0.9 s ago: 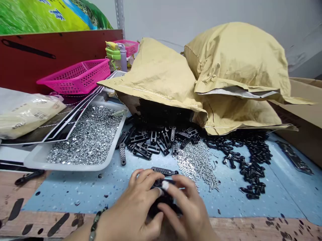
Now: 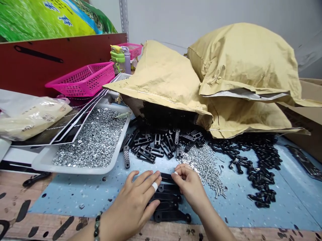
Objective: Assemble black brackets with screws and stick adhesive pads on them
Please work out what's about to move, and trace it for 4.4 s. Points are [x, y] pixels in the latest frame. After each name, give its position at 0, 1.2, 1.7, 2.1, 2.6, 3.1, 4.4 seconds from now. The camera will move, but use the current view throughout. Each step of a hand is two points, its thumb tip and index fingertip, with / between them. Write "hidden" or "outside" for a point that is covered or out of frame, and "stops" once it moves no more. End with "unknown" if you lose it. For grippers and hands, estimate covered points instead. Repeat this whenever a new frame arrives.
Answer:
bunch of assembled black brackets: [169, 197] [169, 197] [163, 197] [164, 193] [163, 197] [162, 197] [160, 195]
left hand: [154, 198]/[165, 179] [159, 197]/[165, 179] [156, 209]/[166, 175] [150, 210]/[162, 177] [158, 216]/[167, 180] [153, 217]/[163, 183] outside/[149, 219]
right hand: [173, 171]/[176, 181] [174, 175]/[182, 174] [169, 209]/[168, 188] [159, 222]/[158, 197] outside/[172, 217] [172, 239]/[166, 219] [191, 240]/[188, 222]

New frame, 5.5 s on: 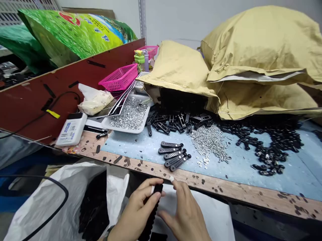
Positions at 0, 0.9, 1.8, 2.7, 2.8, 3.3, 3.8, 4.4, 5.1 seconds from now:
white sheet of black adhesive pads: [201, 216] [201, 216] [201, 216] [201, 216] [201, 216] [201, 216] [181, 222] [179, 195] [179, 195]
black adhesive pad: hidden hidden hidden hidden hidden hidden hidden [184, 218] [165, 176]
left hand: [160, 194]/[167, 198] [175, 182]/[179, 167] [176, 180]/[181, 166] [166, 173]/[172, 161] [165, 172]/[172, 161] [165, 177]/[172, 161] [151, 228]/[156, 212] [143, 218]/[144, 196] [157, 173]/[164, 167]
right hand: [165, 202]/[172, 183] [183, 158]/[185, 164] [181, 157]/[185, 162] [173, 154]/[174, 158] [172, 154]/[173, 159] [174, 155]/[182, 148] outside/[172, 237] [184, 216]/[187, 212] [175, 173]/[172, 175]

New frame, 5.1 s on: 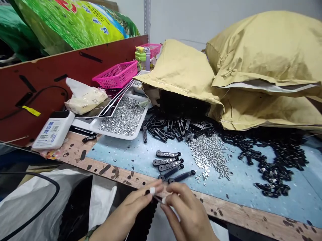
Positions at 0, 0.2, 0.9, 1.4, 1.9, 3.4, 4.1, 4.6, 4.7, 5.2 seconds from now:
black adhesive pad: [158, 197] [170, 170] hidden hidden hidden hidden hidden hidden hidden hidden
left hand: [149, 193]/[158, 183] [151, 185]/[162, 173] [158, 180]/[168, 169] [162, 176]/[170, 167] [142, 176]/[162, 165] [148, 174]/[159, 165] [152, 174]/[161, 165] [155, 176]/[162, 164] [154, 176]/[161, 164] [144, 150]/[168, 150]
right hand: [171, 196]/[167, 199] [182, 167]/[183, 174] [174, 158]/[177, 166] [175, 160]/[178, 166] [156, 167]/[150, 158] [167, 159]/[167, 167] [168, 159]/[166, 164] [174, 161]/[174, 153] [175, 164]/[171, 158] [157, 169]/[150, 169]

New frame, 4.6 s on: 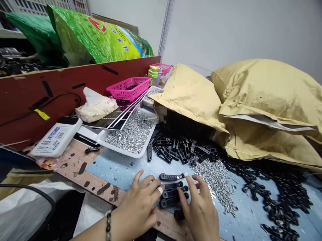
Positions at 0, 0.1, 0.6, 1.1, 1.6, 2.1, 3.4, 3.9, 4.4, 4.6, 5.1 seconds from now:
bunch of assembled black brackets: [172, 193] [172, 193] [172, 193] [172, 193] [172, 193] [172, 193] [185, 198] [107, 220] hidden hidden hidden
black perforated bracket: [149, 153] [149, 153] [149, 153] [149, 153] [149, 153] [149, 153] [149, 153] [149, 153] [156, 164] [168, 193] [174, 181]
black adhesive pad: hidden hidden [162, 197] [170, 177] [170, 177] hidden hidden hidden hidden hidden hidden
left hand: [160, 205]/[168, 190] [158, 206]/[167, 191] [153, 174]/[177, 176] [159, 193]/[168, 180] [156, 191]/[168, 181] [164, 191]/[173, 178] [172, 207]/[179, 178] [95, 227]/[104, 187] [131, 216]/[146, 192] [163, 192]/[173, 188] [185, 186]/[181, 180]
right hand: [181, 190]/[181, 179] [181, 193]/[177, 184] [166, 199]/[160, 200] [177, 175]/[174, 176] [174, 173]/[173, 176] [176, 173]/[177, 169] [190, 207]/[195, 188] [189, 214]/[188, 197] [163, 170]/[159, 158] [185, 202]/[176, 190] [246, 163]/[241, 163]

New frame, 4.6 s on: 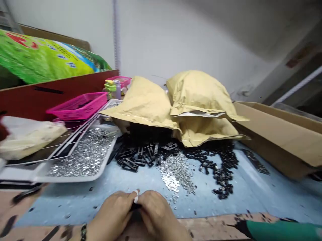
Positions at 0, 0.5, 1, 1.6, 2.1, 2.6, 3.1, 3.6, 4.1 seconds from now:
black perforated bracket: [136, 204] [143, 189] [150, 194] [159, 197] [138, 184] [150, 191] [154, 202] [153, 199] [155, 203]
left hand: [129, 205]/[140, 197] [149, 190]/[149, 186] [157, 198]/[156, 196] [159, 204]/[157, 198] [146, 185]/[141, 193] [151, 194]/[153, 193] [155, 200]/[158, 199] [153, 200]/[158, 197] [155, 197]/[157, 200]
right hand: [148, 205]/[139, 197] [196, 150]/[195, 151] [156, 185]/[155, 188] [160, 178]/[160, 184] [173, 200]/[170, 195] [168, 202]/[168, 195] [162, 207]/[157, 203] [160, 208]/[156, 208] [160, 209]/[159, 210]

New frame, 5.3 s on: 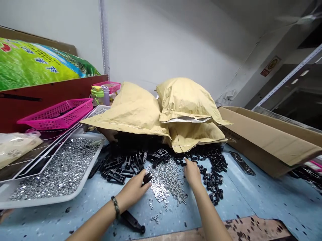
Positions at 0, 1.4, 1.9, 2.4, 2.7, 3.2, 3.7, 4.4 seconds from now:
black perforated bracket: [146, 179] [147, 202] [135, 210] [135, 207] [129, 208] [127, 210] stops
black perforated bracket: hidden hidden hidden hidden hidden [141, 173] [138, 175] [145, 181]
left hand: [150, 184]/[149, 180] [150, 201]/[154, 202] [135, 209]/[141, 209] [134, 206]/[139, 207] [131, 205]/[136, 207] [137, 178]/[139, 175] [142, 179]/[140, 181] [149, 186]/[148, 181]
right hand: [186, 162]/[182, 160] [158, 209]/[151, 207] [161, 169]/[155, 164] [146, 211]/[141, 205] [141, 215]/[134, 213] [142, 180]/[141, 176] [187, 164]/[187, 165] [151, 181]/[153, 182]

